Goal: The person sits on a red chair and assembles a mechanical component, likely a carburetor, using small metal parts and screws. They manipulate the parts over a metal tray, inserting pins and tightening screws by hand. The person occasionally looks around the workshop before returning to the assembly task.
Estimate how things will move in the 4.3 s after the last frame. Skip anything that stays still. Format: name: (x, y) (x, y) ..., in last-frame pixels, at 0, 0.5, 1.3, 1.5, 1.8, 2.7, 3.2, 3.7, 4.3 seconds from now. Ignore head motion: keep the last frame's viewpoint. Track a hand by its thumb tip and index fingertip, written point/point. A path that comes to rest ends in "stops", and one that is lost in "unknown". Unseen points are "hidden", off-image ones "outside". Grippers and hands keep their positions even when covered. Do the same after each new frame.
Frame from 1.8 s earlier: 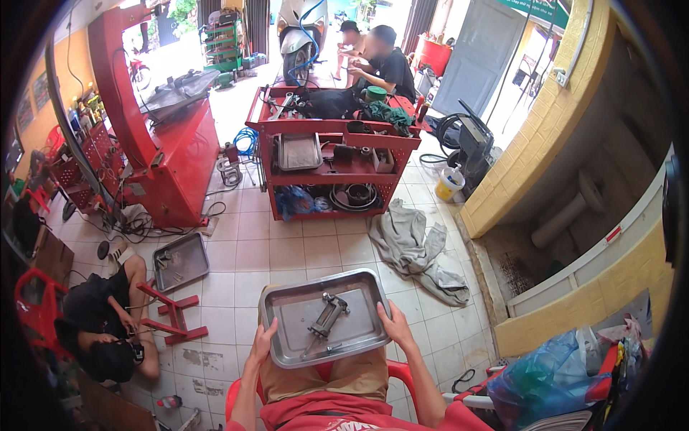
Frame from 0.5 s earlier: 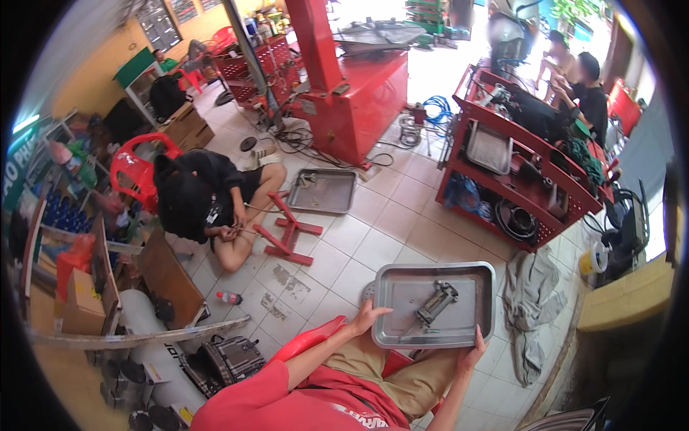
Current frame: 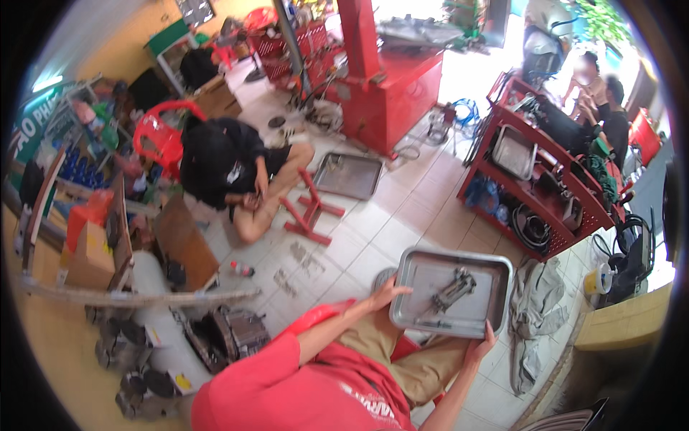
rectangular metal tray: (452, 293) (447, 296) (450, 298) (448, 297) (450, 299) (450, 299) (451, 302) (443, 316) (448, 312)
left hand: (411, 290)/(413, 274) (403, 290)/(408, 279) (405, 288)/(408, 279) (406, 289)/(408, 280) (409, 290)/(412, 281) (408, 290)/(411, 281) (413, 272)/(408, 277) (421, 277)/(411, 265) (436, 302)/(435, 292)
right hand: (489, 324)/(487, 317) (474, 334)/(484, 325) (476, 334)/(484, 326) (473, 334)/(484, 323) (474, 334)/(485, 323) (474, 334)/(485, 323) (471, 340)/(485, 331) (461, 358)/(469, 356) (431, 333)/(439, 331)

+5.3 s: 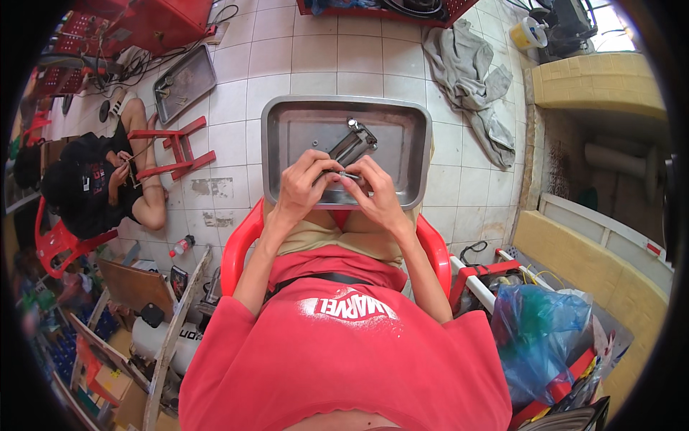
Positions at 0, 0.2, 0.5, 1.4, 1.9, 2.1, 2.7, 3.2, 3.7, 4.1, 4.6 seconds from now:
steel bolt: (349, 176) (348, 173) (348, 172) (341, 169) (345, 174) (346, 174) (345, 172) (345, 169) (358, 171) (382, 133) (387, 142)
small steel nut: hidden hidden hidden hidden hidden hidden hidden hidden hidden (376, 136) (390, 148)
left hand: (335, 175)/(335, 167) (334, 172)/(334, 164) (332, 171)/(332, 163) (329, 168)/(329, 160) (332, 171)/(334, 164) (333, 171)/(334, 164) (334, 174)/(334, 165) (332, 172)/(332, 163) (342, 171)/(344, 163) (373, 141)/(366, 126) (391, 154)/(379, 143)
right hand: (345, 181)/(348, 173) (346, 180)/(347, 170) (348, 179)/(348, 167) (343, 186)/(342, 165) (347, 181)/(345, 168) (348, 180)/(346, 169) (351, 180)/(347, 169) (352, 181)/(349, 170) (353, 172)/(353, 171) (384, 138)/(387, 135) (392, 149)/(395, 145)

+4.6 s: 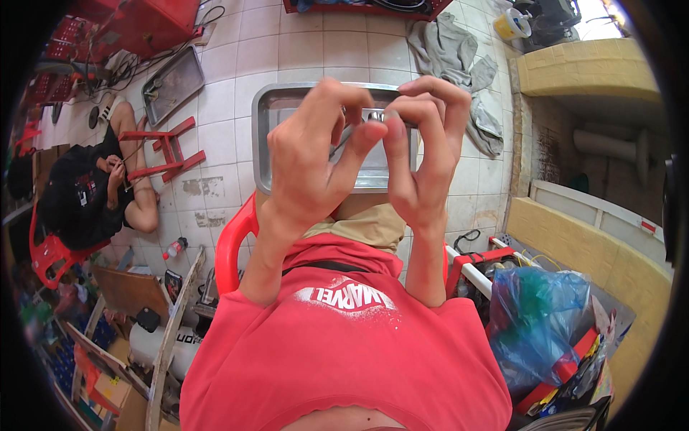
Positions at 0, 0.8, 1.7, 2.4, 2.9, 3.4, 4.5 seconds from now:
steel bolt: (376, 115) (377, 116) (377, 133) (357, 129) (360, 119) (354, 125) (339, 123)
small steel nut: (379, 115) (376, 116) (380, 135) (361, 129) (365, 120) (366, 126) (368, 127)
left hand: (380, 120)/(368, 110) (362, 123)/(356, 106) (364, 136)/(364, 115) (354, 133)/(344, 111) (348, 126)/(341, 105) (343, 131)/(340, 106) (326, 127)/(327, 108)
right hand: (381, 117)/(383, 112) (372, 141)/(382, 112) (381, 122)/(378, 124) (352, 147)/(364, 117) (354, 134)/(374, 104) (345, 144)/(374, 104) (348, 151)/(388, 96)

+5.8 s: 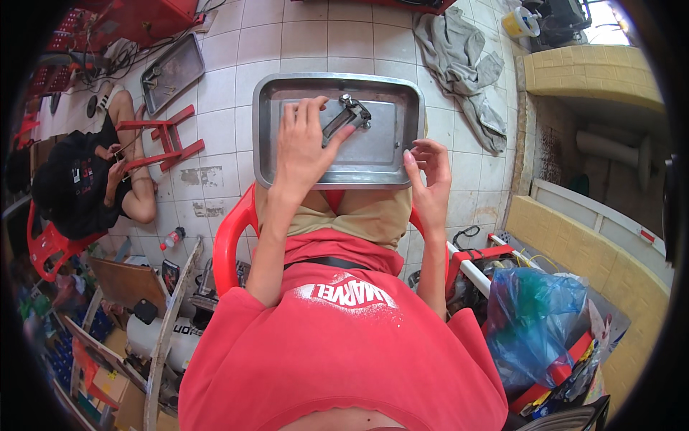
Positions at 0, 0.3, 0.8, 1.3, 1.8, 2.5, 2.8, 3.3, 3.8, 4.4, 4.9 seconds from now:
cylindrical metal mechanical component: (342, 122) (344, 123) (308, 112) (261, 112) (307, 119) (354, 126) (369, 118) stops
steel bolt: hidden hidden hidden (350, 129) (361, 138) (392, 138) (396, 125) (374, 131) (372, 128) (377, 132) (368, 126)
small steel nut: hidden hidden hidden hidden hidden hidden (386, 132) (365, 131) (362, 128) (367, 131) (360, 127)
left hand: (345, 128)/(325, 105) (343, 140)/(329, 121) (315, 122)/(303, 110) (266, 109)/(268, 105) (316, 115)/(312, 119) (352, 136)/(348, 113) (387, 153)/(380, 129) (360, 137)/(353, 129) (356, 135)/(351, 128) (356, 143)/(358, 127) (353, 132)/(351, 124)
right hand: (407, 154)/(415, 143) (401, 158)/(409, 144) (377, 164)/(381, 148) (342, 141)/(344, 117) (350, 147)/(357, 136) (394, 136)/(390, 133) (403, 124)/(390, 116) (379, 132)/(392, 111) (373, 136)/(381, 117) (372, 131)/(378, 120) (367, 119)/(371, 116)

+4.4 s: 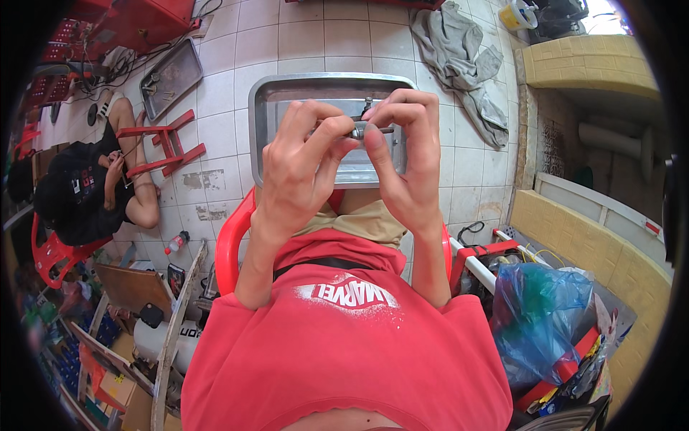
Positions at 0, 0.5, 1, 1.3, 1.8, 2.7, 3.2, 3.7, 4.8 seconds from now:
steel bolt: (369, 130) (360, 125) (361, 129) (361, 125) (353, 129) (355, 141) (355, 139) (344, 132) (349, 134)
small steel nut: (360, 130) (353, 126) (354, 129) (352, 125) hidden hidden (346, 140) stops
left hand: (349, 143)/(350, 127) (346, 132)/(343, 124) (347, 135)/(343, 126) (341, 129)/(337, 124) (344, 131)/(344, 125) (343, 146)/(345, 133) (338, 141)/(335, 134) (328, 136)/(326, 129) (332, 137)/(325, 130)
right hand: (364, 130)/(370, 119) (359, 118)/(364, 115) (359, 133)/(363, 118) (360, 129)/(367, 114) (352, 135)/(358, 128) (347, 146)/(354, 131) (347, 147)/(349, 132) (351, 149)/(351, 129) (369, 130)/(377, 111)

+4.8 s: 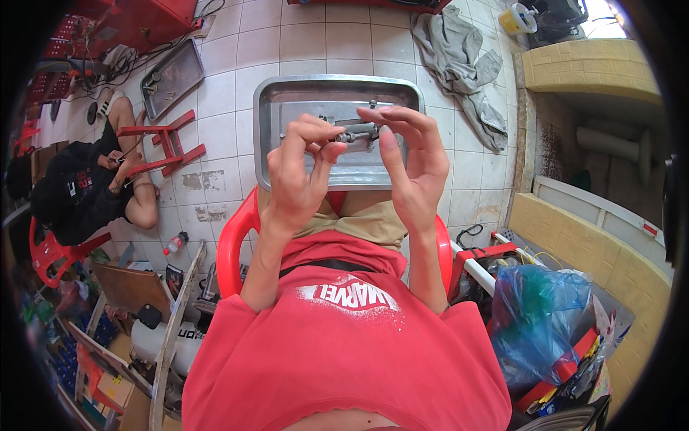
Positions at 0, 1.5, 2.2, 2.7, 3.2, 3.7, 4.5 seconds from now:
steel bolt: (356, 136) (345, 138) (347, 123) (342, 121) (335, 122) (329, 123) (294, 116)
small steel nut: (350, 137) (353, 138) (360, 124) (357, 123) (352, 125) (347, 126) (371, 170)
left hand: (339, 139)/(332, 132) (331, 143)/(321, 138) (327, 122)/(334, 120) (322, 118)/(330, 120) (312, 119)/(324, 117) (304, 121)/(318, 117) (277, 114)/(282, 112)
right hand: (377, 132)/(385, 113) (365, 143)/(364, 124) (351, 133)/(362, 112) (345, 143)/(354, 116) (343, 146)/(358, 113) (344, 146)/(357, 120) (411, 115)/(396, 108)

